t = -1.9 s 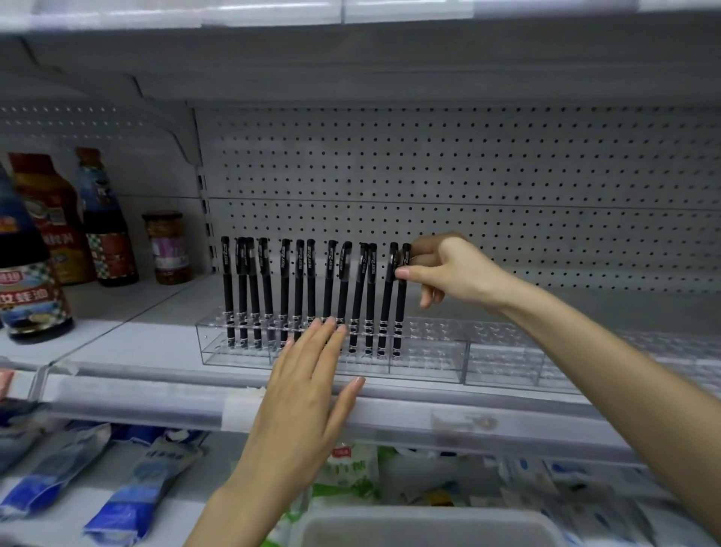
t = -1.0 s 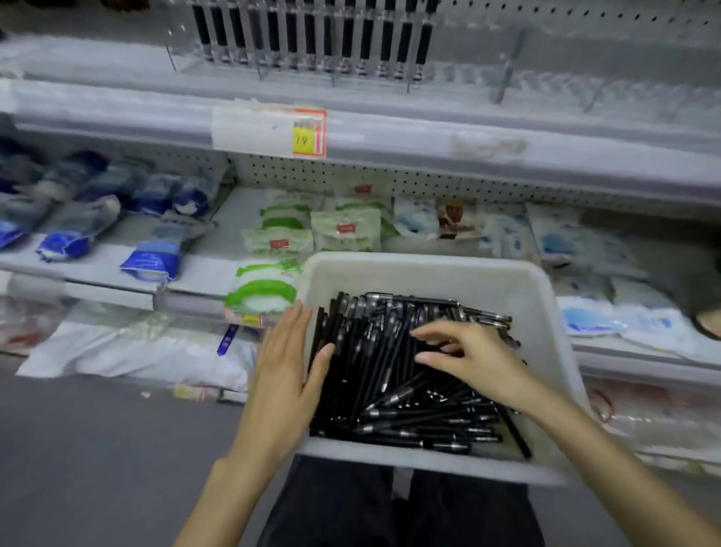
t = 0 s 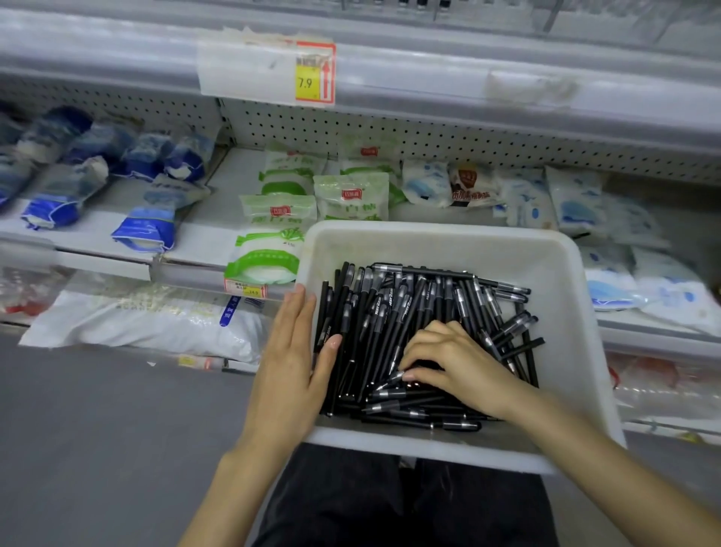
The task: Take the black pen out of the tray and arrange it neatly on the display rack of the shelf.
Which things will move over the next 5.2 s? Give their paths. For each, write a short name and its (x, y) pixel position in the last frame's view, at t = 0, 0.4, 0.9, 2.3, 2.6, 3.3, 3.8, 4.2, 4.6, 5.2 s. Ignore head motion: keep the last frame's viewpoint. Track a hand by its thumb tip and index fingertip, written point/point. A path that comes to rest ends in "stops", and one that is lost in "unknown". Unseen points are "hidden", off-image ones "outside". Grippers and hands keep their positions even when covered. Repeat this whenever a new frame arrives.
black pen: (411, 373) (424, 276) outside outside stops
black pen: hidden hidden hidden hidden hidden hidden (411, 368) (409, 355) (430, 287) outside
left hand: (339, 334)/(311, 286) (356, 274)/(339, 222) outside outside outside (382, 289)/(357, 230) (356, 309)/(333, 263) (356, 308)/(332, 263) (361, 256)/(335, 201) outside
right hand: (398, 377)/(392, 370) (432, 280)/(418, 233) outside outside outside (449, 316)/(437, 284) (396, 374)/(393, 360) (398, 358)/(402, 353) (431, 301)/(418, 275) outside

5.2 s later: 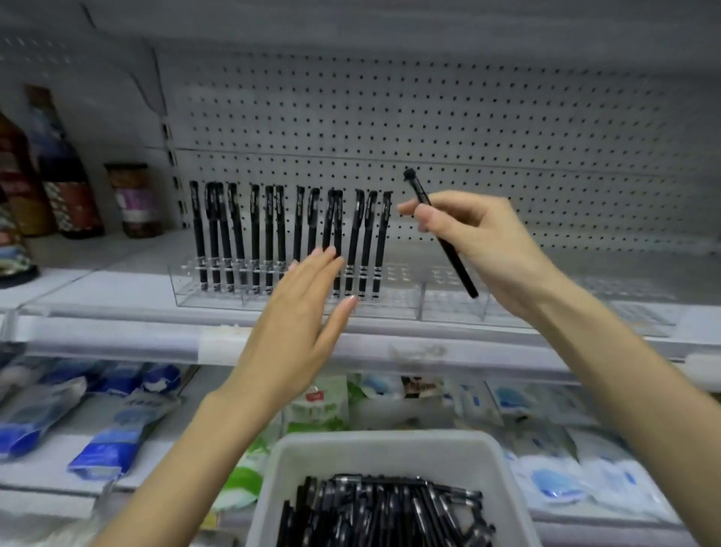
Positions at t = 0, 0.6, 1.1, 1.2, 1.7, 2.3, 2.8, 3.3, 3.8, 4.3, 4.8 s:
black pen: (442, 233) (411, 211) (392, 247) stops
black pen: hidden hidden hidden hidden hidden outside outside (445, 503) (440, 201) (414, 234) (408, 246)
left hand: (359, 293)/(346, 247) (368, 305)/(346, 270) (369, 306)/(347, 269) (368, 305)/(347, 267) (364, 308)/(348, 251) (304, 536)/(284, 465) outside/(275, 498) (336, 505)/(316, 436) (398, 305)/(373, 259) (401, 307)/(376, 267) (402, 307)/(373, 271)
right hand: (411, 209)/(399, 210) (403, 190)/(405, 190) (377, 236)/(393, 244) (377, 235)/(394, 243) (396, 250)/(400, 235) (432, 537)/(430, 507) outside/(436, 535) (430, 491)/(439, 452) (434, 157)/(465, 143) (403, 201)/(427, 184) (393, 227)/(407, 207)

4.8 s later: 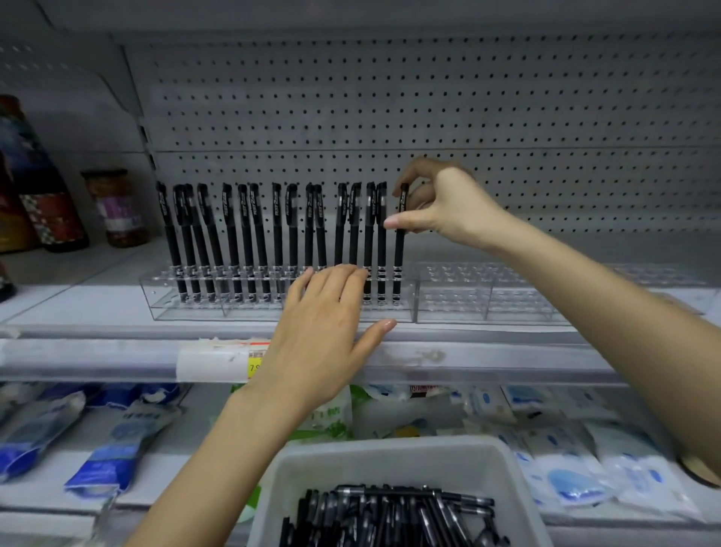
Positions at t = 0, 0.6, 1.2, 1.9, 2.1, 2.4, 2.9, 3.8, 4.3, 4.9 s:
black pen: hidden hidden hidden outside outside outside (332, 514) (144, 214) (155, 242) (163, 248)
left hand: (392, 313)/(362, 273) (392, 377)/(372, 318) outside/(256, 503) outside/(250, 517) outside/(250, 520) outside/(250, 522) outside/(260, 516) (158, 292)/(162, 257) stops
right hand: (381, 224)/(396, 200) (409, 295)/(424, 254) (370, 546)/(374, 506) outside/(349, 536) outside outside (335, 501)/(335, 472) (126, 167)/(125, 133) (127, 198)/(127, 170) (129, 210)/(128, 173)

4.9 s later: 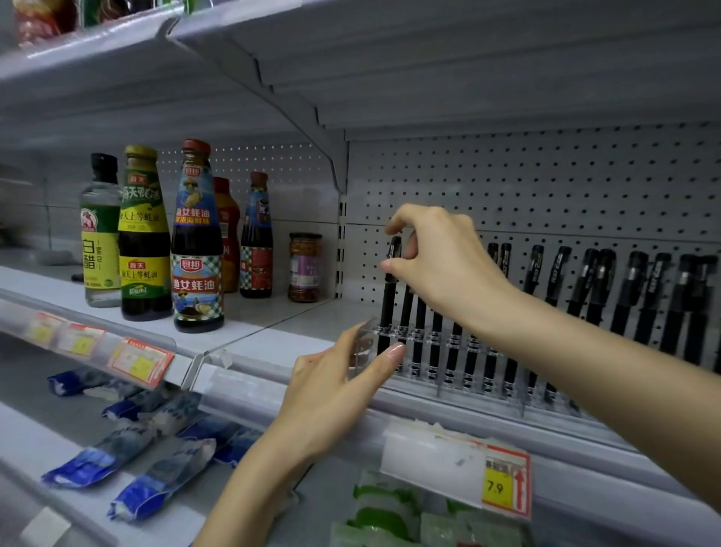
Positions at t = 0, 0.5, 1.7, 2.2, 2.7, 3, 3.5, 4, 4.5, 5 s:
black pen: hidden hidden outside outside (495, 337) (440, 253) (426, 263) (414, 285) (408, 294) (408, 294)
left hand: (398, 347)/(379, 316) (423, 433)/(379, 341) outside outside (340, 388)/(334, 351) (374, 341)/(364, 306) (382, 345)/(374, 304) (380, 343)/(375, 309) (378, 343)/(375, 310) (376, 327)/(374, 307)
right hand: (377, 256)/(382, 222) (439, 364)/(434, 317) outside outside (497, 275)/(492, 235) (436, 191)/(451, 160) (429, 205)/(438, 179) (413, 235)/(412, 213) (402, 239)/(412, 213) (408, 239)/(417, 214)

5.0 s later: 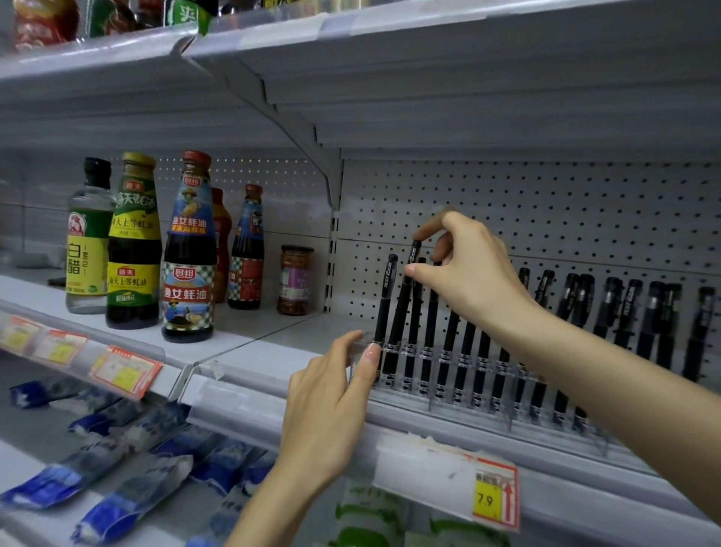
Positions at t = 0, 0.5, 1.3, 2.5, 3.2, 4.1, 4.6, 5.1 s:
black pen: (400, 310) (398, 322) (388, 338) stops
black pen: hidden hidden hidden outside (468, 458) (429, 317) (431, 330) (411, 340)
left hand: (375, 341)/(369, 322) (377, 337)/(372, 321) outside outside (291, 358)/(295, 333) (383, 367)/(366, 327) (382, 365)/(368, 326) (385, 356)/(353, 316)
right hand: (404, 258)/(414, 234) (407, 269)/(409, 249) outside outside (576, 371)/(556, 368) (431, 239)/(429, 230) (424, 250)/(422, 237) (438, 279)/(439, 260)

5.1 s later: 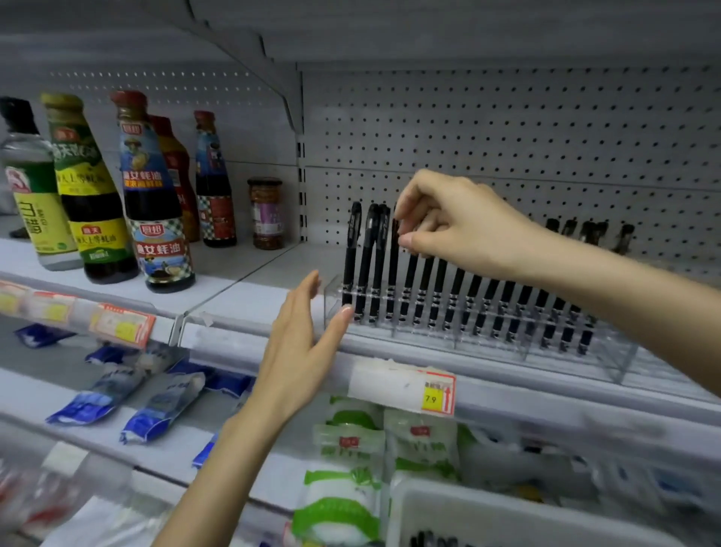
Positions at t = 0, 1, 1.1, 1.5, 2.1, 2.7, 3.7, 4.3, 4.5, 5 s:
black pen: hidden outside outside outside (510, 540) (429, 250) (399, 263) (394, 267) stops
left hand: (349, 308)/(322, 266) outside outside outside outside/(455, 465) (403, 313)/(430, 327) (365, 317)/(322, 270) (367, 311)/(322, 270) (366, 314)/(320, 266) outside/(379, 520)
right hand: (394, 237)/(394, 219) outside outside outside (522, 471)/(513, 436) (440, 201)/(450, 157) (397, 224)/(402, 200) (387, 232)/(384, 186) (401, 228)/(409, 168) outside

